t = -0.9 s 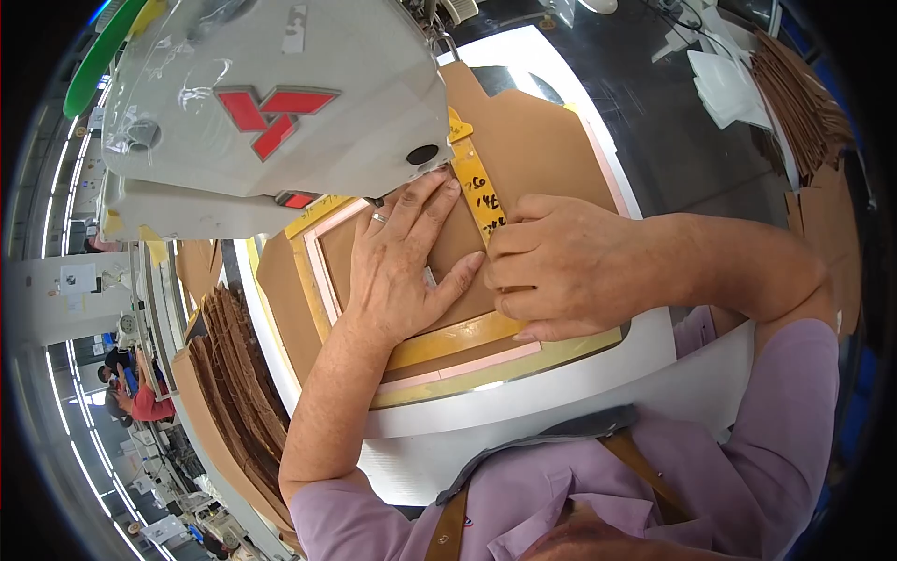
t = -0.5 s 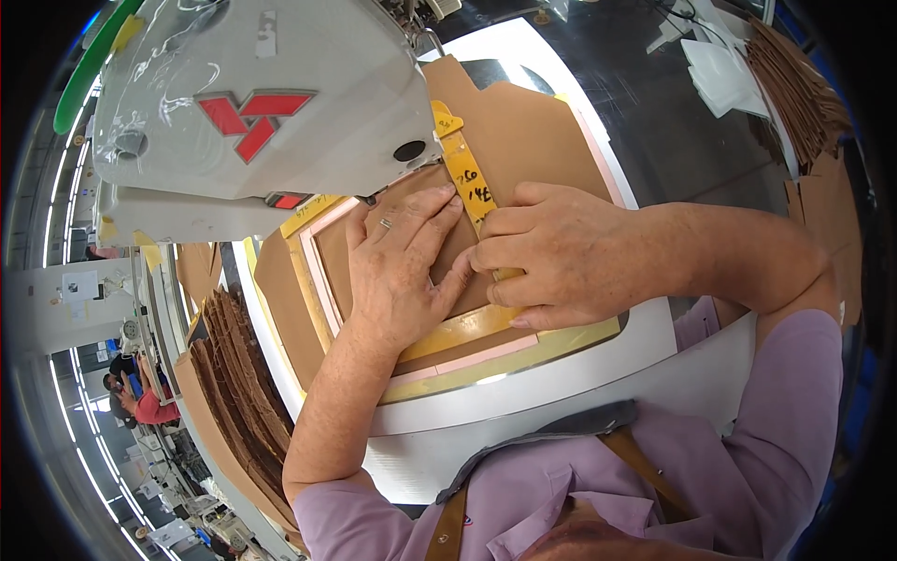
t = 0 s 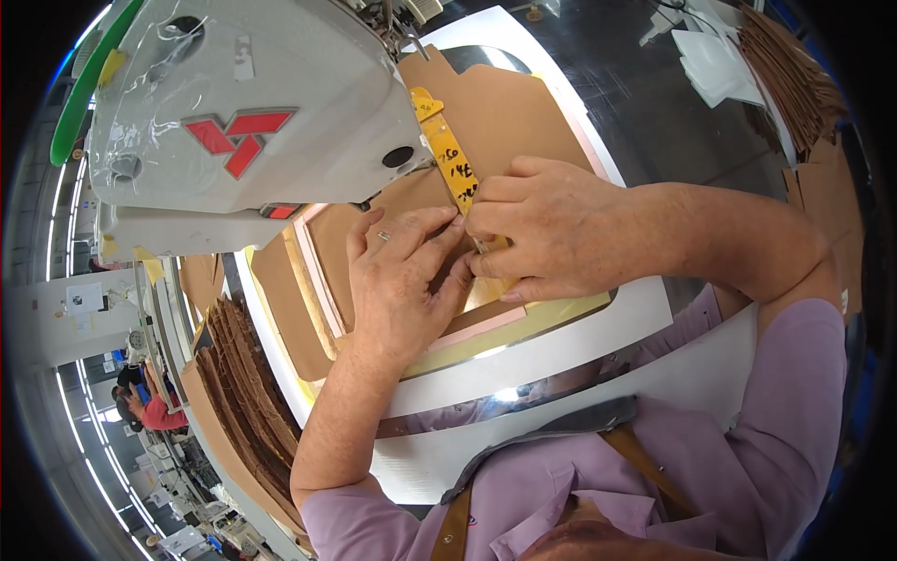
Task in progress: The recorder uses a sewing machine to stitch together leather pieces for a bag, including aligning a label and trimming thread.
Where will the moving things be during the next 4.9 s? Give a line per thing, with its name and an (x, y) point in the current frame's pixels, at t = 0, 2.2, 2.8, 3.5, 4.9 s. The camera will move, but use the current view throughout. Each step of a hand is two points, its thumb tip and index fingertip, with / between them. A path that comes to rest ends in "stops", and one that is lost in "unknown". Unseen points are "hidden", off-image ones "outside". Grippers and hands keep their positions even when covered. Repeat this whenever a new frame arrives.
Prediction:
brown panel with labeled pocket: (428, 203) (358, 160) (450, 96) (448, 100) (829, 247)
left hand: (457, 273)/(457, 214) (391, 365)/(364, 334) (335, 225)/(301, 214) (339, 218)/(333, 222) (557, 380)/(552, 372)
right hand: (515, 296)/(497, 269) (489, 146)/(481, 94) (578, 83)/(598, 53) (566, 73)/(576, 79) (745, 192)/(746, 168)

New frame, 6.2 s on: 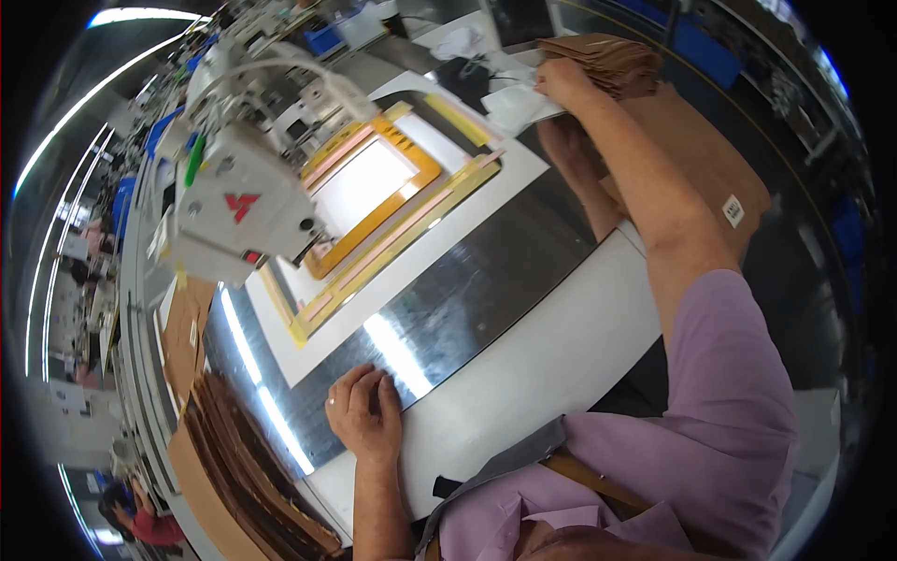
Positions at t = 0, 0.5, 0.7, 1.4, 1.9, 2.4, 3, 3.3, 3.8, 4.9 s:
translucent white reinforcement strip: hidden hidden hidden (516, 104) (519, 103) (519, 103) (463, 177) (408, 259) (382, 244) (403, 230)
left hand: (386, 378)/(381, 376) (396, 369)/(388, 367) (399, 366)/(392, 363) (384, 375)/(381, 368) (381, 376)/(379, 370) (381, 375)/(378, 367) (407, 335)/(383, 318) (391, 265)/(395, 268) (354, 277)/(337, 270) (421, 282)/(364, 242)
right hand: (537, 88)/(543, 85) (556, 61)/(557, 60) (546, 59)/(548, 56) (532, 102)/(537, 100) (533, 108)/(539, 103) (538, 101)/(539, 100) (474, 174)/(475, 167) (404, 265)/(402, 248) (424, 215)/(430, 199) (432, 254)/(429, 194)

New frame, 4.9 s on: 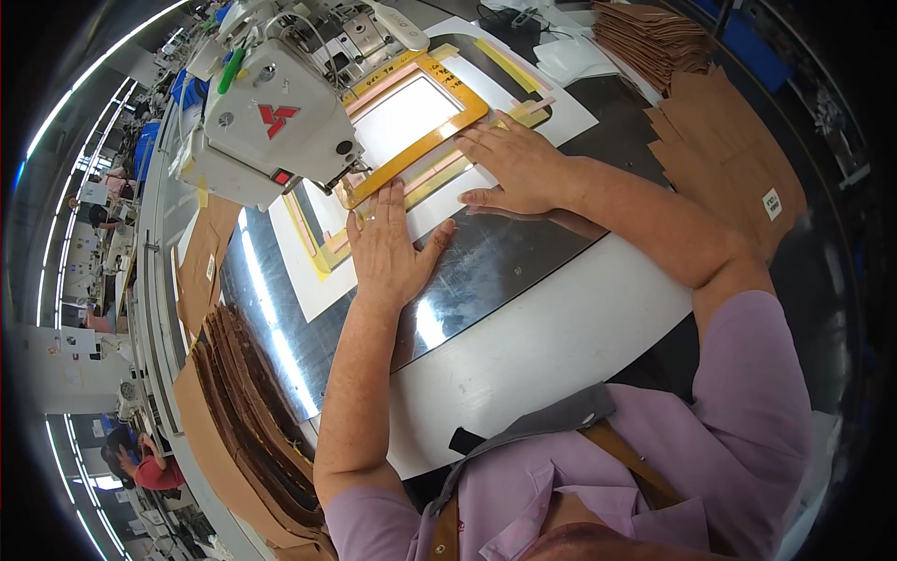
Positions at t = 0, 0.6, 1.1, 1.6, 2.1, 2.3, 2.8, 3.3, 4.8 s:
left hand: (450, 224)/(392, 182) (448, 220)/(399, 178) (453, 216)/(411, 172) (455, 209)/(401, 174) (457, 208)/(392, 177) (463, 206)/(398, 171) (451, 196)/(389, 173) (397, 255)/(350, 224) (394, 250)/(356, 222)
right hand: (464, 197)/(463, 138) (462, 199)/(457, 137) (466, 195)/(468, 131) (471, 191)/(477, 125) (467, 189)/(468, 128) (474, 186)/(467, 132) (467, 169)/(473, 122) (527, 111)/(531, 88) (627, 18)/(636, 12)

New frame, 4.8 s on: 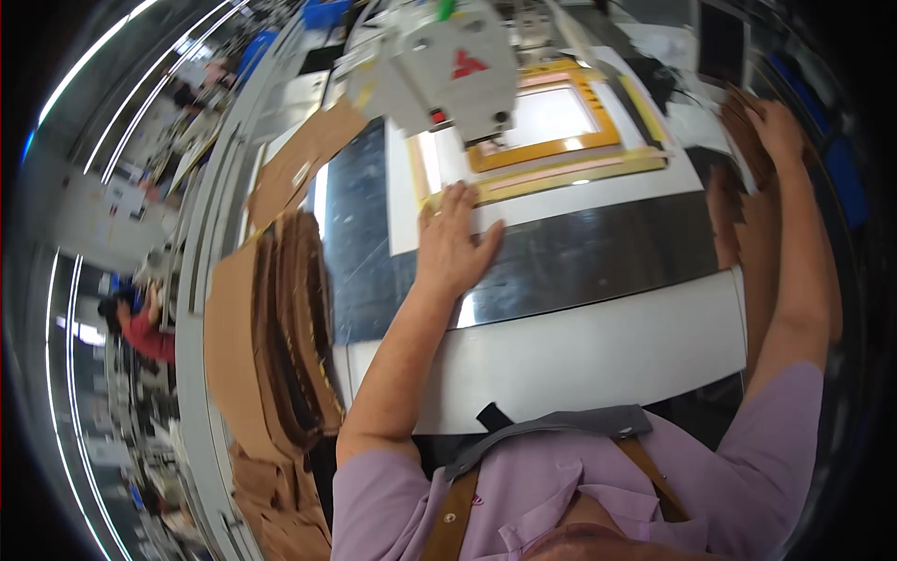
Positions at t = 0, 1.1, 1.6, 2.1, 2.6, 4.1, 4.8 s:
large plain brown panel: (234, 344) (235, 361) (232, 363) (409, 329) (574, 299) (545, 177) (541, 141)
left hand: (496, 227)/(470, 190) (244, 294)/(241, 298) (230, 295)/(232, 300) (502, 320)/(503, 297) (556, 306)/(545, 243) (437, 124)/(426, 125) (430, 145)/(418, 140)
right hand: (747, 109)/(756, 107) (635, 222)/(630, 205) (635, 219)/(631, 202) (606, 233)/(599, 219) (655, 178)/(641, 175) (570, 77)/(577, 81) (611, 93)/(611, 84)

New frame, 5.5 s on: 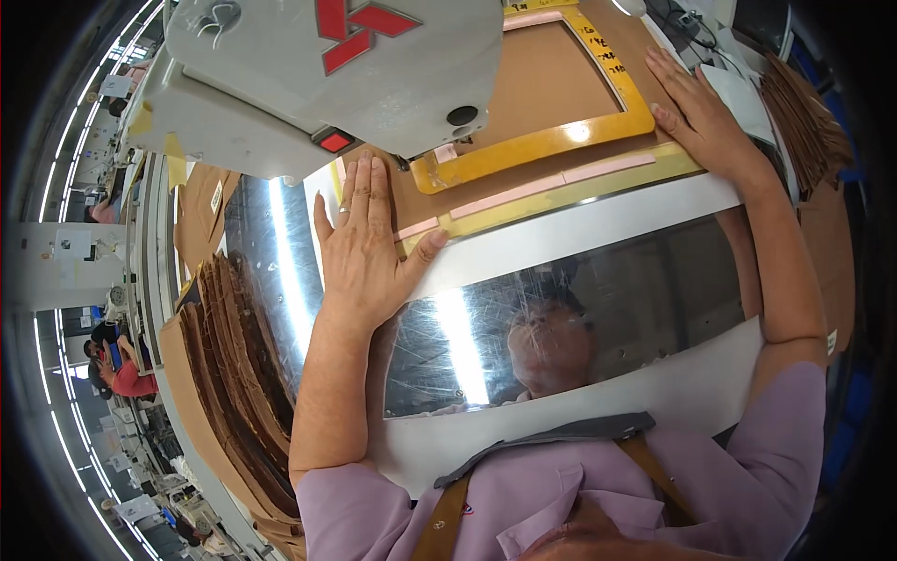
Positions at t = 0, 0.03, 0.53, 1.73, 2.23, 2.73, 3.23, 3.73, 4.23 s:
large plain brown panel: (519, 112) (521, 113) (522, 114) (538, 129) (527, 126) (530, 128) (538, 123) (530, 122) (553, 114)
left hand: (446, 232)/(372, 167) (449, 233)/(372, 166) (453, 239)/(371, 165) (412, 273)/(377, 221) (391, 262)/(372, 231) (391, 260)/(373, 229) (389, 251)/(372, 233) (385, 250)/(374, 231) (360, 248)/(354, 277)
right hand: (653, 109)/(652, 60) (652, 110)/(652, 59) (656, 122)/(655, 60) (688, 188)/(687, 138) (688, 183)/(689, 150) (687, 176)/(694, 140) (691, 182)/(694, 141) (697, 176)/(699, 138) (686, 176)/(691, 144)

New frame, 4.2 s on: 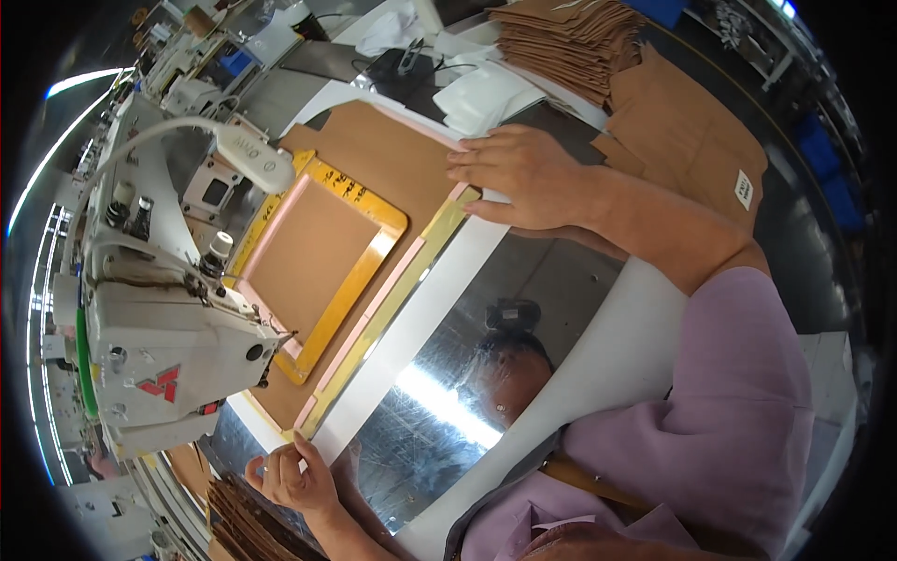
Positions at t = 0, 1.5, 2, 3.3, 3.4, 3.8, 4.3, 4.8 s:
large plain brown panel: (336, 252) (315, 285) stops
small brown pocket piece with white label: hidden outside (543, 456) (541, 516) (557, 542) (531, 519) (406, 289) (321, 261)
left hand: (289, 431)/(299, 451) (299, 403)/(302, 421) (508, 466)/(475, 427) (449, 530)/(423, 525) (483, 536)/(445, 538) (502, 518)/(502, 521) (394, 410)/(394, 400) (260, 341)/(251, 331)
right hand: (472, 204)/(459, 173) outside (543, 434)/(528, 401) (599, 521)/(600, 497) (585, 531)/(586, 517) (482, 513)/(449, 479) (323, 275)/(329, 259) (261, 266)/(258, 253)

